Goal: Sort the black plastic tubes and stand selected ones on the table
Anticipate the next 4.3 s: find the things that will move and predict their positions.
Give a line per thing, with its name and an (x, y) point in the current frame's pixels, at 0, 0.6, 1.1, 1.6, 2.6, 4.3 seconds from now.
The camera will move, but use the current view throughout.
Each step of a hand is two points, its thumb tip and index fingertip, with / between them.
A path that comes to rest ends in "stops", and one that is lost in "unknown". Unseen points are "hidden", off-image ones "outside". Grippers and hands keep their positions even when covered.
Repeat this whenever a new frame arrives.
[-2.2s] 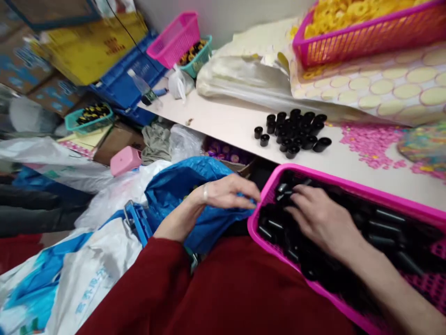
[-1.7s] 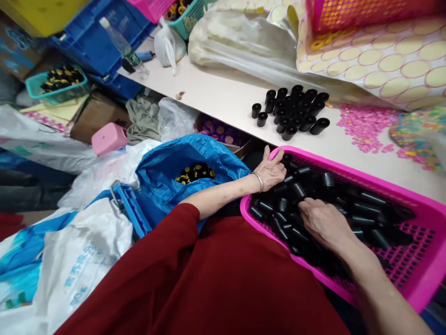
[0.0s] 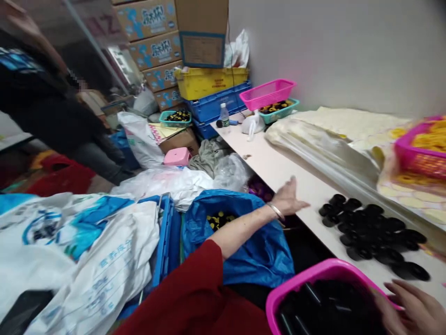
pink basket of black tubes: (334, 312) outside outside outside outside outside
left hand: (305, 203)/(293, 176) (311, 289)/(300, 271) (290, 269)/(295, 269) (304, 278)/(296, 268) (333, 308)/(346, 298) unknown

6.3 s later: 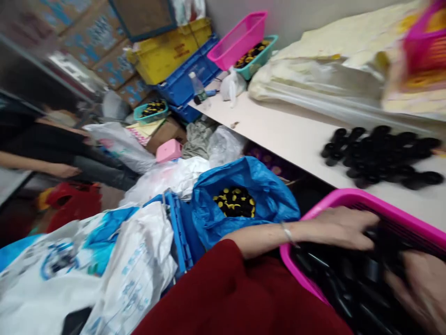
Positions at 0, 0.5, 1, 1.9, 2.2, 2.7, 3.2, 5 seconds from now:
black plastic tube: hidden (399, 253) (402, 255) (415, 262) (419, 266) (420, 267) (406, 254) hidden
small black plastic insert: hidden (364, 231) (360, 234) (366, 233) (370, 235) (377, 240) hidden hidden

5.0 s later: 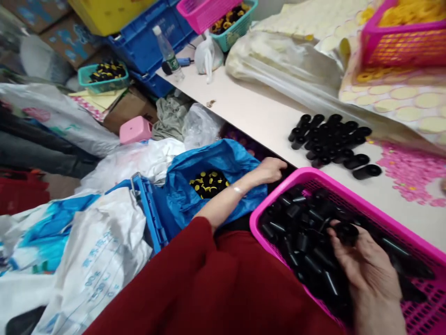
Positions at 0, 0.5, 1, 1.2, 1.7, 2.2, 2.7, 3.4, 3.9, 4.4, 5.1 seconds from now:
black plastic tube: (346, 233) (343, 230) (334, 231) (362, 229) (404, 257) (401, 254) (374, 235) (347, 214) (274, 120) (291, 119) (291, 119)
small black plastic insert: hidden hidden hidden (327, 200) (353, 228) (351, 224) (356, 224) hidden hidden hidden hidden
black plastic tube: hidden hidden hidden hidden hidden hidden hidden hidden hidden (340, 227) (382, 246)
left hand: (283, 175)/(284, 175) (307, 191)/(313, 196) (304, 194)/(306, 199) (330, 210)/(335, 203) (355, 240)/(366, 232) (350, 235)/(361, 232) (357, 248)/(378, 225) (348, 230)/(353, 219) (277, 123)/(278, 119) (299, 146)/(298, 142) (302, 190)/(306, 192)
right hand: (351, 231)/(346, 226) (345, 228)/(341, 218) (332, 235)/(335, 223) (364, 241)/(369, 227) (384, 252)/(394, 238) (381, 250)/(392, 237) (366, 238)/(376, 225) (364, 229)/(350, 220) (349, 229)/(347, 222) (333, 228)/(333, 217) (399, 253)/(388, 240)

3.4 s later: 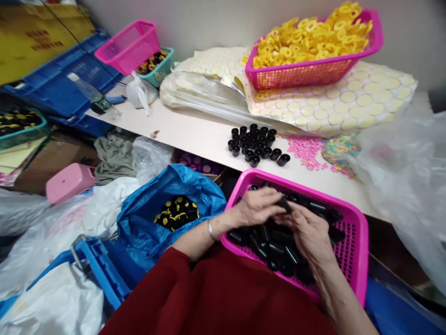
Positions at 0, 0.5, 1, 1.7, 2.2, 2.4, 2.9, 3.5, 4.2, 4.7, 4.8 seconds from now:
black plastic tube: (282, 203) (216, 141) (227, 138) stops
black plastic tube: hidden hidden (285, 214) (312, 219) (305, 215) (322, 220) (323, 223) (331, 226) (315, 219) (286, 213) (273, 196)
small black plastic insert: hidden hidden hidden hidden hidden hidden (281, 198) (300, 216) (305, 214) hidden hidden
left hand: (286, 216)/(287, 206) (220, 143)/(219, 140) (238, 159)/(237, 155) (255, 192)/(258, 192) (274, 208)/(273, 200) (273, 206)/(277, 202) (277, 203)/(278, 199) (303, 225)/(305, 215) (312, 233)/(313, 211) (290, 223)/(291, 211) (266, 191)/(265, 181)
right hand: (292, 212)/(286, 207) (293, 212)/(291, 207) (282, 217)/(280, 207) (318, 220)/(313, 212) (312, 221)/(309, 210) (327, 225)/(327, 217) (327, 227)/(325, 219) (322, 226)/(326, 214) (319, 223)/(316, 216) (298, 222)/(289, 217) (301, 219)/(297, 213)

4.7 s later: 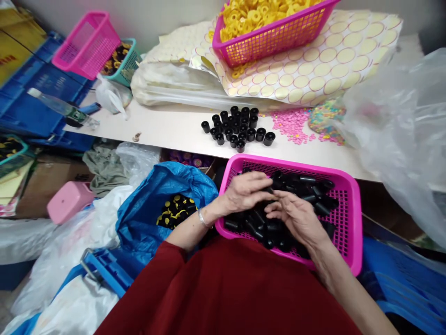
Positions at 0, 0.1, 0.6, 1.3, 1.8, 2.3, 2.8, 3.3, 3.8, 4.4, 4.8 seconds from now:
cluster of black plastic tubes: (238, 128) (238, 128) (238, 128) (238, 128) (238, 128) (238, 128) (238, 128) (238, 128) (238, 128) (232, 129) (229, 122)
black plastic tube: (269, 191) (255, 177) (201, 137) (202, 136) (202, 136) (202, 136) (202, 136) (202, 136) (202, 136) (201, 137) hidden
black plastic tube: hidden hidden hidden (286, 197) (313, 196) (305, 197) (299, 199) (296, 201) (262, 196) (213, 145) hidden
small black plastic insert: hidden hidden hidden hidden (264, 183) (280, 188) (287, 192) hidden hidden hidden hidden
left hand: (276, 199)/(276, 188) (249, 173)/(247, 164) (210, 138)/(204, 132) (240, 179)/(244, 181) (261, 186)/(264, 182) (281, 182)/(282, 180) (285, 187)/(284, 181) (297, 212)/(296, 186) (263, 198)/(267, 186) (222, 149)/(196, 134) (229, 139)/(203, 116)
right hand: (283, 197)/(276, 194) (286, 194)/(283, 188) (255, 180)/(254, 175) (280, 202)/(281, 193) (312, 202)/(314, 189) (294, 202)/(300, 191) (289, 203)/(287, 190) (284, 202)/(286, 187) (260, 206)/(257, 185) (236, 152)/(264, 124) (222, 140)/(246, 113)

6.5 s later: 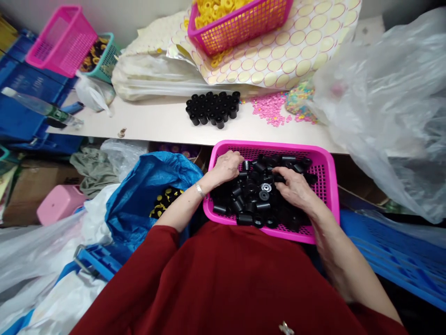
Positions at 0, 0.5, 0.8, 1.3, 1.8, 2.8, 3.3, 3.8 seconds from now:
black plastic tube: hidden hidden (273, 181) (299, 175) (309, 191) (313, 188) (300, 191) (288, 194)
left hand: (233, 166)/(238, 167) (229, 165)/(234, 164) (226, 170)/(231, 172) (241, 171)/(245, 172) (244, 187)/(245, 190) (259, 189)/(262, 192) (272, 197)/(272, 193) (268, 182)/(270, 178)
right hand: (279, 183)/(270, 175) (267, 191)/(259, 186) (272, 186)/(271, 183) (299, 176)/(305, 170) (300, 196)/(303, 186) (300, 193)/(314, 182) (292, 199)/(298, 184) (279, 198)/(278, 183)

